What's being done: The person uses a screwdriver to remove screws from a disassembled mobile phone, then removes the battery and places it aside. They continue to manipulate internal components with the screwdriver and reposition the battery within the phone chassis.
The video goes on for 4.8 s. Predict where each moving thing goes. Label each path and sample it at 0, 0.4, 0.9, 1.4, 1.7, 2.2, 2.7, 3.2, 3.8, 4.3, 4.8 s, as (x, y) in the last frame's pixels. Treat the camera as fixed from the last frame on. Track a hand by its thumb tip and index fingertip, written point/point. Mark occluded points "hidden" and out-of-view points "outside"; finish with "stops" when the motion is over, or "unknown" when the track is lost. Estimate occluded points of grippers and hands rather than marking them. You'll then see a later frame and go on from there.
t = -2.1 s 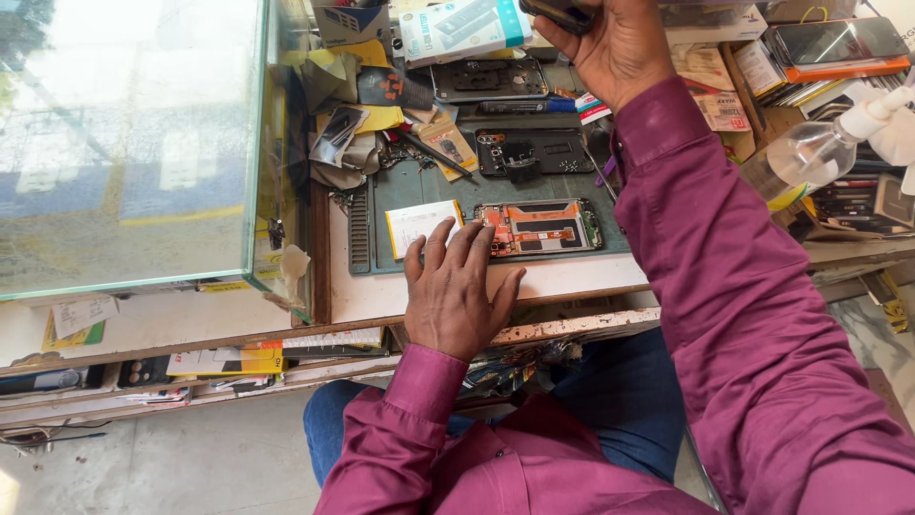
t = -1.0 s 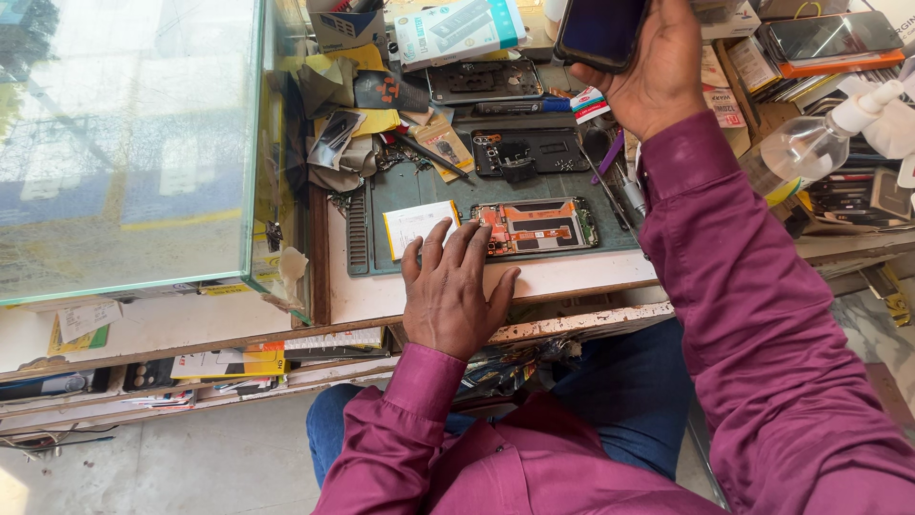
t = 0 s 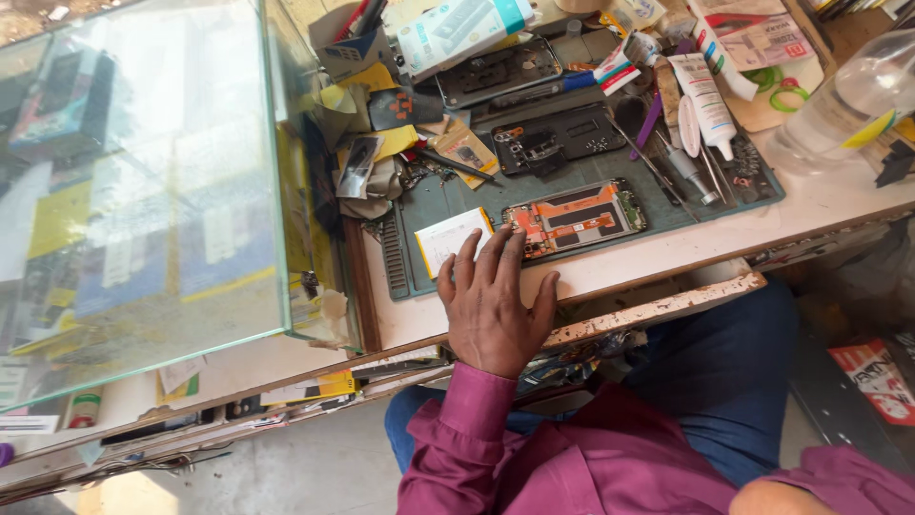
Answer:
thin metal pry tool: (653, 170) (653, 170) (653, 170) (653, 170) (653, 170) (658, 174) (684, 176) (673, 170) (700, 190) stops
left hand: (552, 275)/(517, 229) (570, 266)/(532, 219) (562, 273)/(527, 226) (547, 277)/(518, 233) (547, 279)/(518, 231) (547, 281)/(517, 232) (546, 282)/(517, 234) (548, 282)/(520, 238) (544, 282)/(514, 233) (452, 266)/(427, 206) (435, 241)/(425, 222)
right hand: (690, 386)/(667, 386) (627, 339)/(624, 344) (623, 366)/(631, 373) outside (661, 285)/(657, 251) (673, 197)/(692, 192) (691, 159)/(687, 171) (658, 172)/(649, 175) (651, 162)/(639, 164) (643, 155)/(627, 155) (641, 148)/(623, 148)

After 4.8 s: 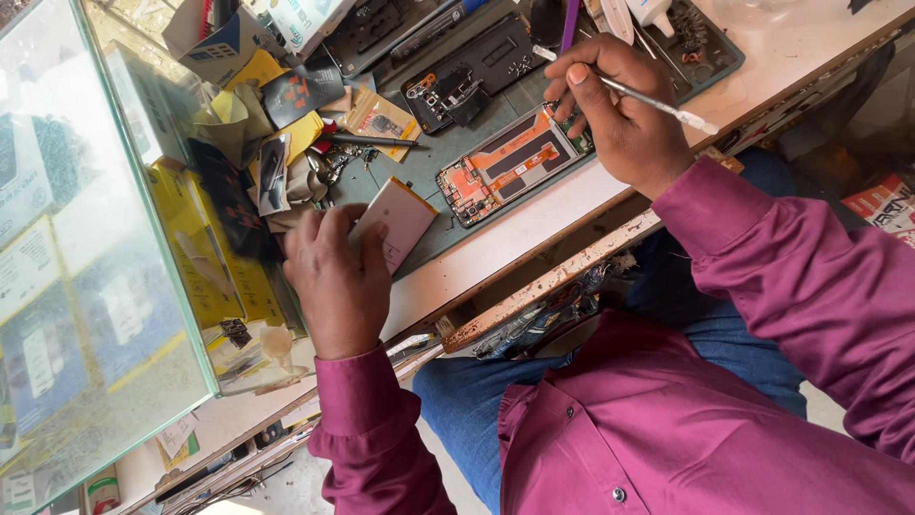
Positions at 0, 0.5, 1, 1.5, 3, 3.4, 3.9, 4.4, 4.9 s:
white battery with yellow edges: (395, 223) (458, 233) (506, 197) (527, 129) (513, 163) stops
thin metal pry tool: (626, 90) (609, 203) (634, 172) (572, 109) (546, 159) (552, 173) (555, 175) stops
left hand: (381, 228)/(362, 212) (420, 226)/(413, 200) (482, 206)/(474, 170) (512, 226)/(482, 186) (514, 226)/(489, 200) (525, 223)/(460, 173) (536, 223)/(467, 169) stops
right hand: (557, 58)/(541, 63) (513, 203)/(489, 166) (505, 187)/(511, 154) (488, 113)/(480, 88) (512, 175)/(506, 142) (516, 180)/(517, 152) (517, 174)/(523, 149) (515, 170)/(517, 149) (508, 170)/(512, 150)

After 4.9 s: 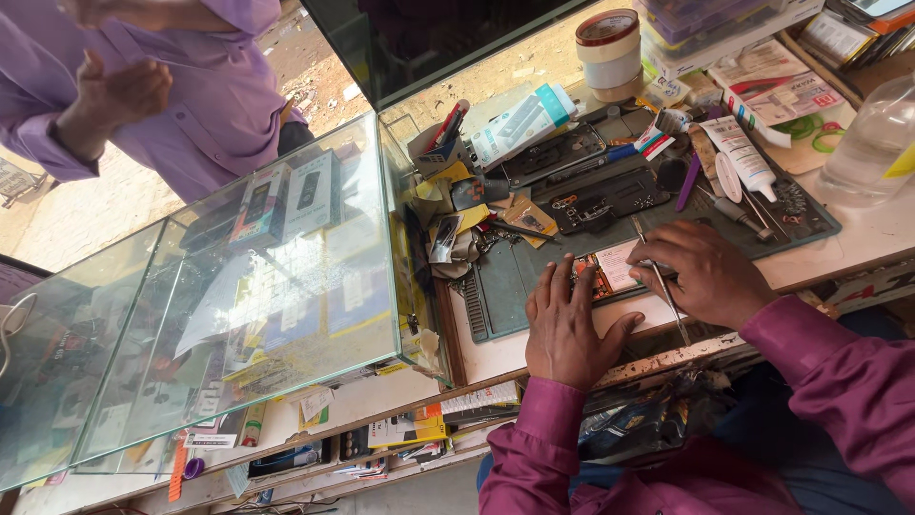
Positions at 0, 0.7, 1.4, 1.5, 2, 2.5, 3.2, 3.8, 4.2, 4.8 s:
thin metal pry tool: (662, 282) (684, 279) (669, 289) (668, 288) (668, 287) (666, 287) (670, 282) (668, 288) (671, 305) (670, 303)
left hand: (638, 318)/(585, 264) (633, 318)/(581, 266) (642, 327)/(584, 266) (643, 326)/(584, 266) (643, 327)/(584, 268) (645, 328)/(585, 267) (622, 316)/(572, 266) (619, 318)/(577, 264) (621, 321)/(581, 267) (607, 314)/(569, 269)
right hand: (620, 271)/(626, 257) (614, 270)/(608, 243) (608, 301)/(611, 261) (612, 296)/(612, 261) (618, 283)/(614, 260) (616, 281)/(614, 259) (624, 267)/(618, 251) (637, 275)/(632, 259) (638, 295)/(633, 270) (638, 296)/(638, 276)

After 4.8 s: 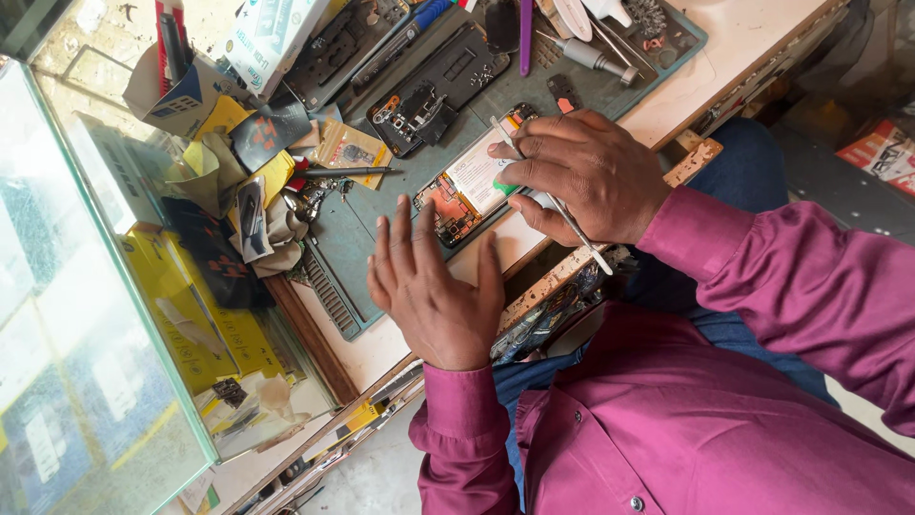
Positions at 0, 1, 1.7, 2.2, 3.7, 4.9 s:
white battery with yellow edges: (483, 172) (483, 172) (483, 172) (483, 172) (503, 161) (429, 82)
opened phone chassis: (478, 177) (478, 177) (478, 177) (478, 177) (494, 167) (424, 89)
thin metal pry tool: (552, 196) (568, 214) (573, 84) (464, 66) (543, 134) (468, 65)
left hand: (489, 236)/(425, 200) (471, 235)/(417, 209) (472, 230)/(423, 207) (477, 230)/(426, 206) (493, 245)/(404, 199) (491, 239)/(413, 193)
right hand: (516, 200)/(507, 176) (517, 181)/(507, 169) (524, 88)/(535, 65) (381, 80)/(371, 59) (525, 199)/(504, 132) (411, 135)/(382, 64)

